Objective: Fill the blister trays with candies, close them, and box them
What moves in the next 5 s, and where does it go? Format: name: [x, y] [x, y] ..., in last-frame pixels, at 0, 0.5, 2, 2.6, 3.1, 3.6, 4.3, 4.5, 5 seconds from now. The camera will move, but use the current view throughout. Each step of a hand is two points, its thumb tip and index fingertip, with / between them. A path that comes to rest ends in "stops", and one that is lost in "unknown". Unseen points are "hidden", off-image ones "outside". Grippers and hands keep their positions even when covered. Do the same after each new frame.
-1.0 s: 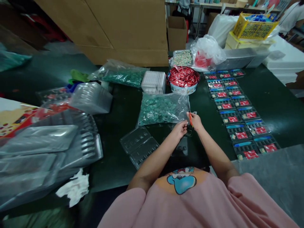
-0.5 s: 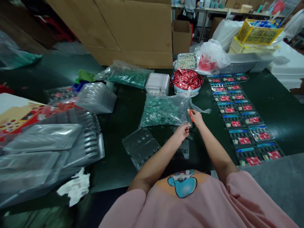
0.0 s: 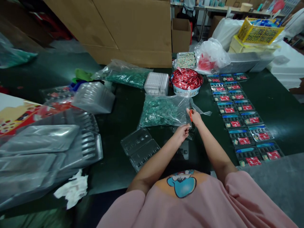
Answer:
orange-handled scissors: [191, 113] [191, 114] hidden [191, 114] [202, 115] [195, 96] [194, 120] [192, 115] [192, 110]
left hand: [191, 124]/[188, 126] [191, 125]/[188, 127] [186, 95]/[186, 93] stops

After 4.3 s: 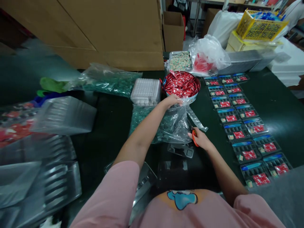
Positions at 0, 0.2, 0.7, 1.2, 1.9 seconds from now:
orange-handled scissors: [193, 134] [190, 127] [190, 122] [187, 118] [187, 113]
right hand: [188, 133]/[190, 130] [185, 125]/[187, 123] [185, 119]/[185, 119] [183, 116]/[184, 117] [182, 111]/[183, 113]

